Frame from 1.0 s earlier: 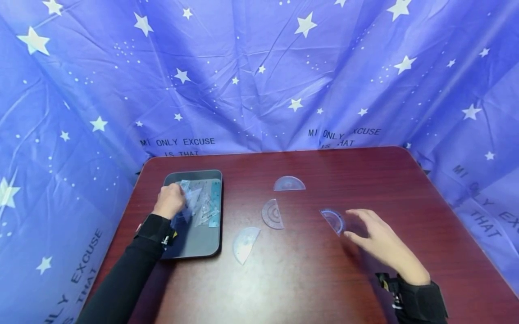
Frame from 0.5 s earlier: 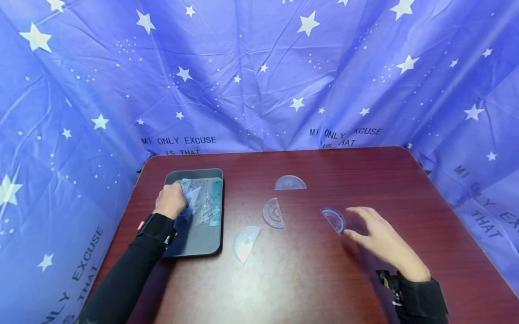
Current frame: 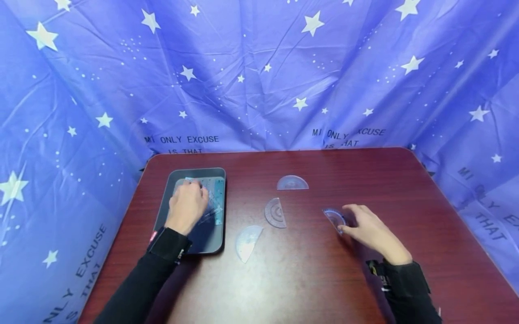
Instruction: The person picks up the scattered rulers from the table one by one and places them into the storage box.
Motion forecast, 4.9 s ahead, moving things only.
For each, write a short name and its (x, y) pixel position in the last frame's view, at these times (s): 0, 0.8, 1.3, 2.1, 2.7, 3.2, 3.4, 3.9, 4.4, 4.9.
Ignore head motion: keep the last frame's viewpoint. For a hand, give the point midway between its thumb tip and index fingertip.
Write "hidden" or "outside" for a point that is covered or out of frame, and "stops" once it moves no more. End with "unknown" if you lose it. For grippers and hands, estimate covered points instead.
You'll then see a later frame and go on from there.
small bluish clear protractor: (335, 220) (333, 215) (332, 212) (298, 220) (284, 223) (278, 220) (270, 216) (227, 197) (204, 198) (201, 200)
left hand: (205, 188) (242, 203) (254, 210) (293, 222) (289, 222) (281, 218) (270, 212) (228, 192) (207, 190) (202, 193)
right hand: (345, 219) (342, 219) (341, 218) (305, 220) (291, 223) (286, 219) (290, 213) (311, 217) (324, 220) (325, 220)

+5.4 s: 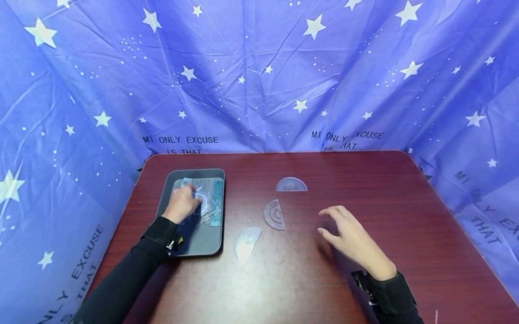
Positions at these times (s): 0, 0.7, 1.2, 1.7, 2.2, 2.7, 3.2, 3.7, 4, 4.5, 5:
frosted clear protractor: (291, 184) (291, 184) (291, 184) (284, 186) (283, 186) (285, 187) (292, 190) (277, 205) (267, 213) (265, 213) (249, 210)
left hand: (201, 196) (214, 185) (230, 199) (232, 214) (239, 218) (245, 220) (255, 221) (267, 220) (266, 217) (264, 218) (242, 207)
right hand: (324, 222) (321, 213) (299, 189) (288, 184) (289, 186) (292, 188) (299, 191) (285, 203) (273, 214) (271, 213) (278, 214)

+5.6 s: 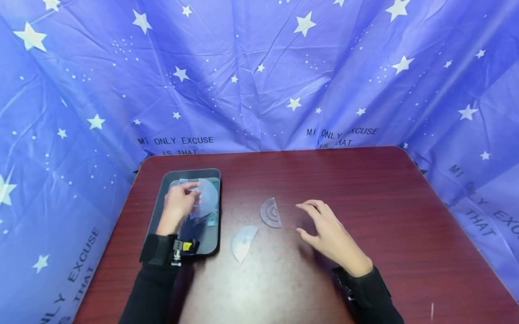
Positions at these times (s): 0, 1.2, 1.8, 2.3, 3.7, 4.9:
clear protractor with arc cutouts: (270, 213) (270, 213) (270, 213) (266, 210) (265, 204) (238, 211)
left hand: (203, 187) (204, 194) (217, 192) (229, 206) (245, 208) (232, 207)
right hand: (302, 218) (307, 221) (286, 215) (272, 213) (269, 207) (262, 210)

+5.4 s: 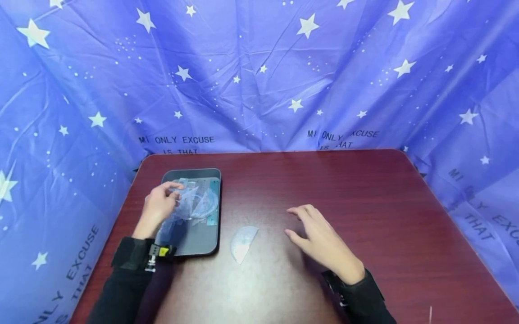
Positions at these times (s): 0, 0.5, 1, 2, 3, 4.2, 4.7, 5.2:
large glossy clear protractor: (242, 243) (242, 243) (242, 243) (242, 243) (242, 245) (259, 217) (259, 214) (201, 200)
left hand: (183, 190) (176, 191) (172, 198) (212, 202) (220, 224) (263, 223) (256, 217) (200, 196)
right hand: (291, 222) (301, 226) (302, 226) (244, 239) (249, 244) (266, 217) (268, 214) (302, 215)

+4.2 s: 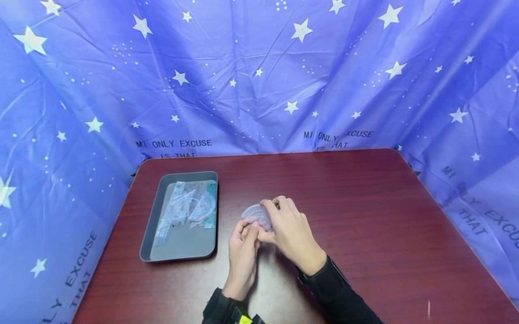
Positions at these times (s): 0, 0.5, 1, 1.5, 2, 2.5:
large glossy clear protractor: (258, 217) (258, 214) (200, 202) (186, 231) (186, 238) (185, 240)
left hand: (262, 224) (254, 218) (199, 198) (188, 226) (188, 230) (190, 230)
right hand: (265, 217) (266, 214) (300, 215) (309, 223) stops

